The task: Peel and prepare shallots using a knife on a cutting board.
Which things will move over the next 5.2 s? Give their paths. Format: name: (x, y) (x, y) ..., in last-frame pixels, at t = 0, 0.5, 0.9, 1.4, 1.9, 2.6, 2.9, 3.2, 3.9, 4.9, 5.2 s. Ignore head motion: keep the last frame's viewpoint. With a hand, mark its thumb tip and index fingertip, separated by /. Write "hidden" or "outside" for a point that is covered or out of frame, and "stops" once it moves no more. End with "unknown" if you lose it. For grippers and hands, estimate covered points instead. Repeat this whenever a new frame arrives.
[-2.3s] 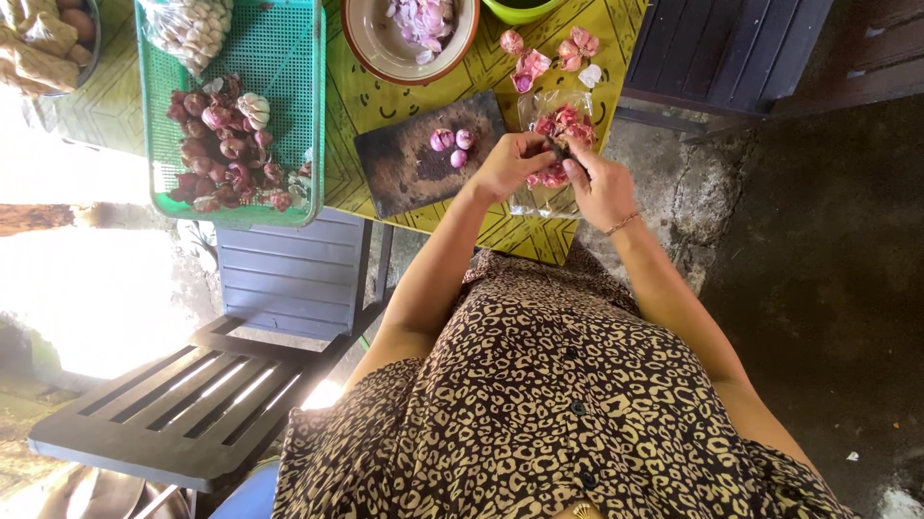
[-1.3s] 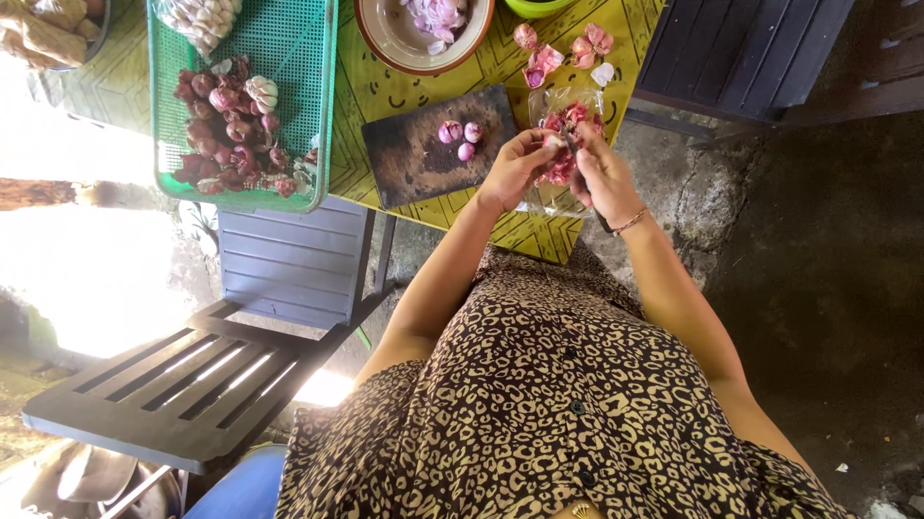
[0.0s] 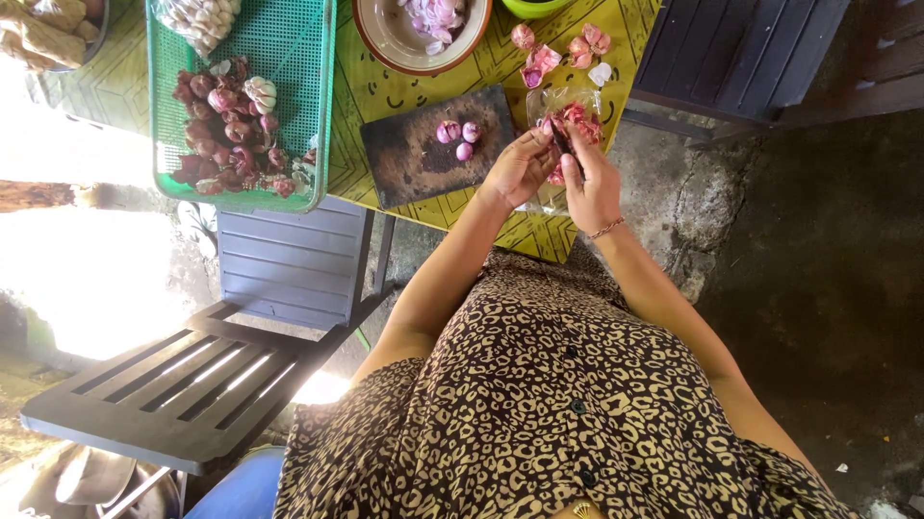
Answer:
small black-handled knife: (566, 147) (577, 146) (572, 149) (576, 150) (570, 148) (582, 151) (587, 152) (572, 147) (595, 152) (614, 157) (621, 157)
purple shallot: (549, 130) (554, 132) (553, 132) (558, 148) (555, 144) (550, 145) (553, 138) (558, 135) (577, 143) (584, 149) (585, 150)
left hand: (545, 130)/(552, 128) (551, 136)/(554, 126) (549, 137)/(556, 130) (551, 136)/(560, 140) (546, 139)/(548, 140) (537, 137)/(550, 132) (546, 138)/(552, 126) (550, 131)/(556, 127) (570, 145)/(580, 128) (580, 154)/(590, 135) (584, 156)/(597, 130)
right hand: (563, 153)/(570, 121) (575, 150)/(577, 126) (567, 153)/(570, 123) (577, 158)/(576, 139) (569, 151)/(570, 134) (585, 146)/(594, 104) (587, 142)/(577, 130) (571, 152)/(573, 128) (598, 144)/(594, 128) (609, 155)/(611, 136) (611, 162)/(622, 129)

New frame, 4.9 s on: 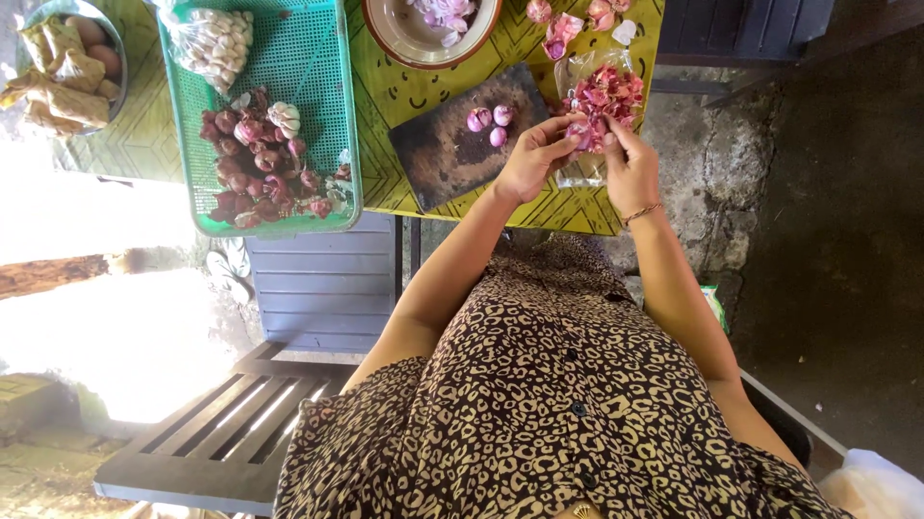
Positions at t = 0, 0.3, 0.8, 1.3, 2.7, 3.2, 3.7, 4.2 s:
small black-handled knife: (611, 136) (617, 135) (601, 144) (609, 142) (614, 138) (587, 138) (616, 128) (609, 130)
right hand: (605, 134)/(605, 115) (607, 141)/(613, 106) (601, 148)/(598, 123) (609, 144)/(604, 146) (609, 142)/(601, 116) (595, 149)/(583, 125) (609, 140)/(610, 102) (605, 134)/(604, 109)

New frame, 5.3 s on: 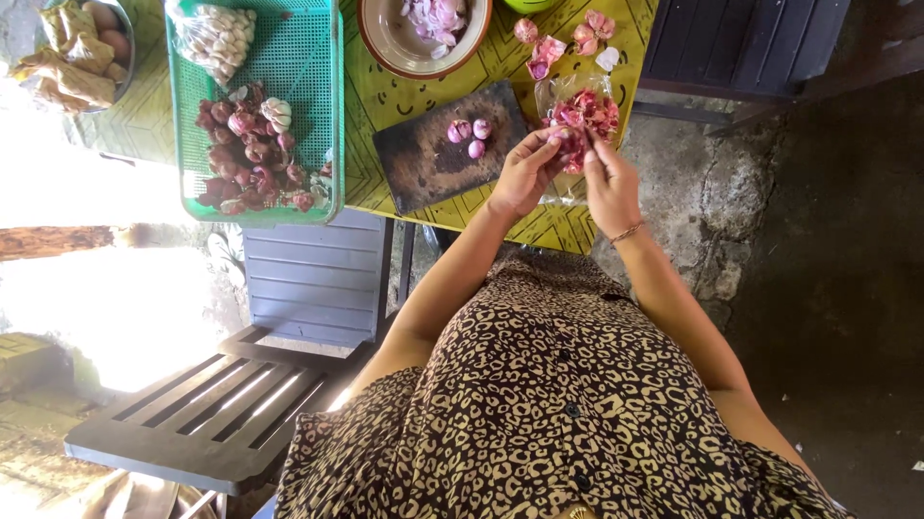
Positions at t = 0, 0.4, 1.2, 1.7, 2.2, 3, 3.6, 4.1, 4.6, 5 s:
small black-handled knife: (592, 146) (573, 150) (567, 145) (563, 153) (589, 149) (591, 145) (561, 153) (583, 146) (559, 153) (572, 146)
left hand: (553, 140)/(561, 131) (551, 141)/(552, 132) (550, 143)/(554, 137) (544, 144)/(549, 132) (548, 142)/(557, 129) (545, 140)/(555, 132) (542, 137)/(544, 119) (546, 136)/(548, 124) (540, 139)/(552, 129) (541, 139)/(552, 134)
right hand: (586, 155)/(580, 134) (577, 163)/(576, 134) (573, 159)/(573, 132) (563, 167)/(567, 131) (581, 153)/(585, 123) (589, 149)/(588, 127) (561, 162)/(567, 126) (580, 151)/(582, 122) (561, 163)/(570, 127) (571, 154)/(570, 128)

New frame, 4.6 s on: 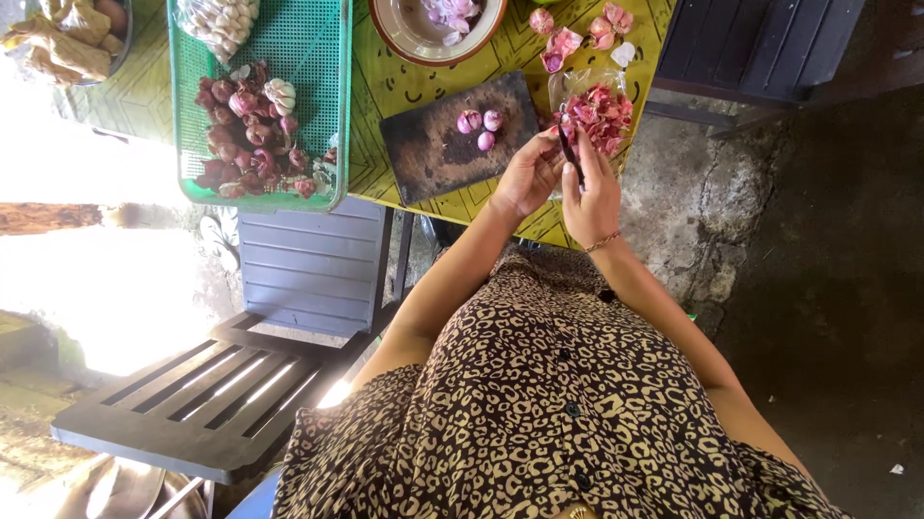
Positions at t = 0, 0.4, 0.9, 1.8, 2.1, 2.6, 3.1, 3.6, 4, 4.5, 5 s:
small black-handled knife: (569, 153) (583, 147) (589, 148) (597, 150) (577, 155) (597, 150) (593, 151) (582, 152) stops
left hand: (549, 137)/(562, 127) (550, 137)/(561, 132) (551, 141)/(565, 130) (556, 147)/(562, 129) (554, 141)/(568, 125) (558, 142)/(572, 124) (566, 149)/(575, 127) stops
right hand: (570, 163)/(582, 127) (581, 155)/(582, 128) (584, 154)/(587, 128) (589, 159)/(591, 127) (578, 163)/(588, 130) (591, 155)/(586, 127) (590, 155)/(588, 125) (584, 161)/(581, 133) (578, 164)/(585, 133) (581, 167)/(579, 134) (579, 158)/(577, 129)

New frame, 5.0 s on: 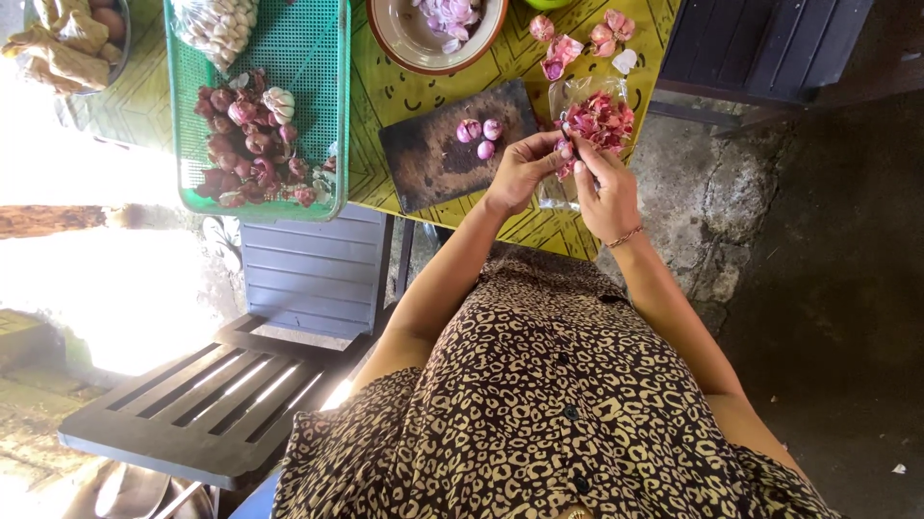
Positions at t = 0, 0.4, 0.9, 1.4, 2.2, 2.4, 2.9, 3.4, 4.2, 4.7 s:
small black-handled knife: (577, 154) (603, 146) (599, 161) (581, 142) (587, 136) (590, 135) (620, 134) (594, 125) (610, 146) (596, 149)
purple shallot: (564, 147) (565, 153) (559, 149) (464, 165) (474, 160) stops
pink-skinned shallot: (541, 27) (541, 27) (541, 27) (541, 27) (541, 27) (541, 27) (535, 42) (586, 125) (581, 153) (568, 156)
left hand: (563, 151)/(571, 134) (554, 152)/(570, 135) (563, 160)/(564, 136) (486, 161)/(464, 147) (531, 135)/(537, 122) (546, 92)/(554, 76) (555, 60)/(550, 48) (577, 134)/(581, 110) (569, 154)/(577, 144) (559, 157)/(562, 149)
right hand: (578, 162)/(576, 132) (600, 153)/(595, 135) (578, 164)/(586, 146) (577, 144)/(579, 142) (580, 141)/(588, 139) (577, 140)/(581, 132) (607, 133)/(606, 120) (598, 139)/(607, 110) (576, 160)/(578, 136) (577, 144)/(571, 148)

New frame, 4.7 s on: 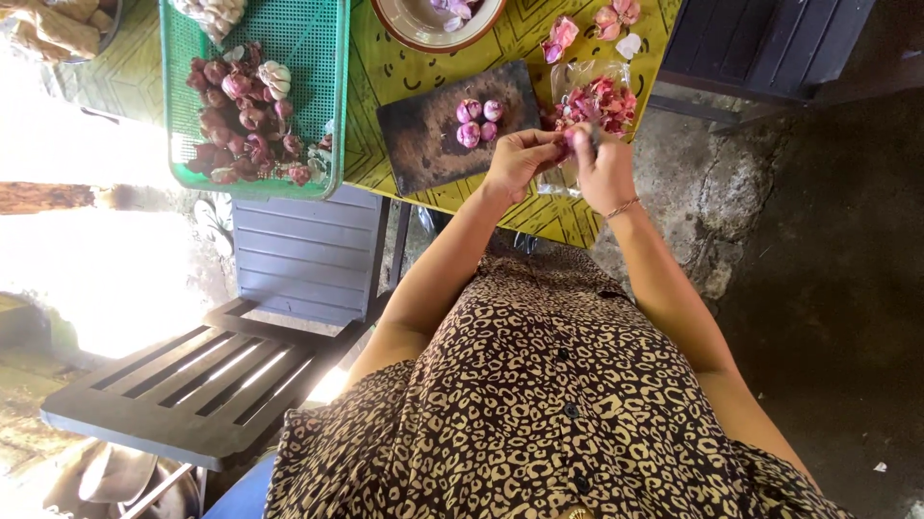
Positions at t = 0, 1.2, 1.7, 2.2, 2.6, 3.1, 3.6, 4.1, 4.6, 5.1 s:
small black-handled knife: (595, 136) (606, 144) (604, 140) (588, 138) (589, 139) (589, 142) (603, 161) (596, 151) (583, 137) (586, 140)
pink-skinned shallot: (566, 141) (596, 128) (585, 122) (568, 123) stops
left hand: (557, 144)/(560, 136) (539, 58)/(532, 49) (594, 126)/(583, 99) (567, 128)/(574, 115) (567, 124)/(578, 116) (563, 124)/(572, 126) (565, 129)/(575, 116) (565, 132)/(572, 111) (568, 135)/(572, 124) (571, 134)/(574, 119)
right hand: (576, 130)/(569, 134) (598, 116)/(597, 123) (594, 109)/(589, 117) (584, 147)/(593, 119) (582, 149)/(586, 118) (587, 153)/(585, 126) (601, 136)/(591, 118) (593, 139)/(586, 162) (584, 146)/(586, 120) (584, 151)/(585, 119)

